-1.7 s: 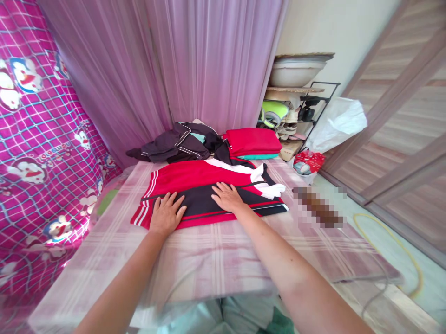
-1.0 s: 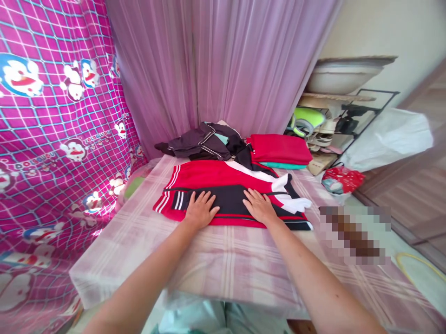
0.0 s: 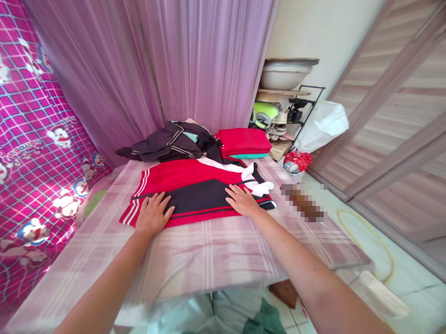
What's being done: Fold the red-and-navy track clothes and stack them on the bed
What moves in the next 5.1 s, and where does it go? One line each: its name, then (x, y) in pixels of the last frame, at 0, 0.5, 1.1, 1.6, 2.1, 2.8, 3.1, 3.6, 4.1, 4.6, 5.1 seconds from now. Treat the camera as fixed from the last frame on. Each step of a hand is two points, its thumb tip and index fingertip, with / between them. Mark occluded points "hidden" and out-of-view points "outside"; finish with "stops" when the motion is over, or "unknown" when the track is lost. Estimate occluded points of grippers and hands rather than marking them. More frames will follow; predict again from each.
red-and-navy track jacket with white collar: (199, 192) (196, 193) (201, 192) (202, 193) (202, 193) (210, 194) (205, 193) (203, 194) (206, 195) stops
left hand: (172, 207)/(171, 197) (171, 206)/(170, 195) (164, 207)/(165, 201) (168, 213)/(167, 204) (153, 226)/(158, 220) (159, 219)/(160, 216) (184, 203)/(182, 193) (186, 207)/(184, 196) (186, 208)/(187, 200) stops
right hand: (227, 198)/(226, 189) (257, 197)/(254, 192) (269, 195)/(268, 195) (266, 197)/(273, 198) (265, 199)/(269, 200) (273, 194)/(275, 196) (219, 195)/(216, 184) (226, 192)/(226, 185) (208, 193)/(207, 186) (211, 193)/(208, 188) (224, 197)/(220, 193)

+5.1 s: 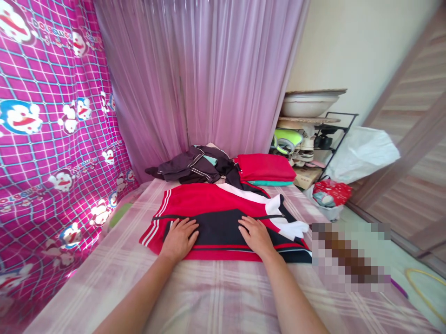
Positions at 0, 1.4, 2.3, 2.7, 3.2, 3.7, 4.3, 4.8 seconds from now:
left hand: (198, 232)/(200, 226) (199, 233)/(201, 227) (209, 245)/(209, 231) (208, 256)/(208, 236) (194, 252)/(194, 234) (138, 252)/(140, 238) (185, 221)/(181, 211) (186, 223)/(183, 215)
right hand: (241, 227)/(236, 221) (254, 233)/(249, 229) stops

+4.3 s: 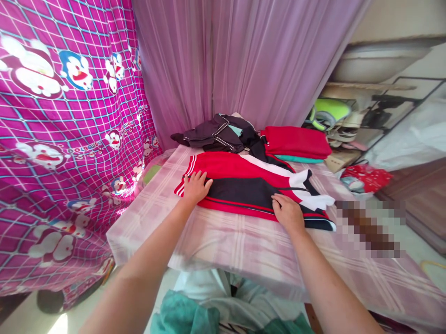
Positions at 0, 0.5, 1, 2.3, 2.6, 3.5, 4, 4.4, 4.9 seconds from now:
red-and-navy track jacket with white collar: (248, 186) (248, 186) (247, 187) (247, 196) stops
left hand: (210, 181)/(206, 173) (211, 183)/(208, 177) (211, 183)/(208, 177) (220, 175)/(216, 168) (212, 163)/(209, 164) (194, 166)/(198, 167) (202, 170)/(200, 173) stops
right hand: (275, 200)/(269, 197) (276, 201)/(270, 198) (299, 222)/(287, 211) (274, 155)/(276, 154) (269, 158)/(270, 161) (293, 179)/(287, 179) (277, 158)/(277, 156) (270, 153)/(266, 154) (271, 177)/(265, 177)

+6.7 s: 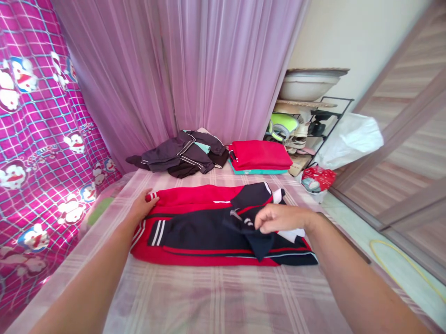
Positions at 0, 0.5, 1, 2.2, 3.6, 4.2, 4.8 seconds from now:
left hand: (158, 196)/(152, 189) (161, 194)/(154, 198) (152, 192)/(149, 192) (187, 197)/(182, 188) (201, 199)/(198, 192) (176, 206)/(173, 196) (176, 204)/(174, 195)
right hand: (259, 229)/(255, 232) (251, 181)/(255, 175) (260, 186)/(260, 181) (251, 189)/(252, 184) (238, 195)/(240, 188) unknown

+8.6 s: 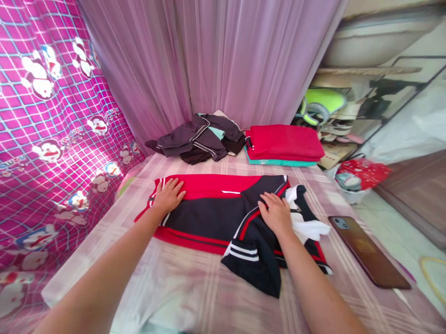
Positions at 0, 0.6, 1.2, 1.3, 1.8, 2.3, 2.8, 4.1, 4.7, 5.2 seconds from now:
red-and-navy track jacket with white collar: (229, 214) (218, 212) (216, 213) (215, 212) (216, 213) (215, 213) (215, 213) (223, 211) stops
left hand: (184, 191)/(184, 182) (190, 192)/(187, 182) (184, 181)/(184, 175) (179, 177)/(177, 172) (178, 172)/(177, 170) (191, 182)/(188, 173) (192, 182)/(187, 172) (218, 231)/(220, 232) (170, 187)/(172, 185) unknown
right hand: (261, 202)/(259, 196) (256, 177)/(254, 170) (265, 180)/(271, 174) (266, 180)/(271, 174) (266, 180)/(272, 174) (258, 178)/(264, 171) (267, 183)/(274, 177) (271, 199)/(266, 195) (273, 198)/(271, 190) (271, 198)/(269, 193)

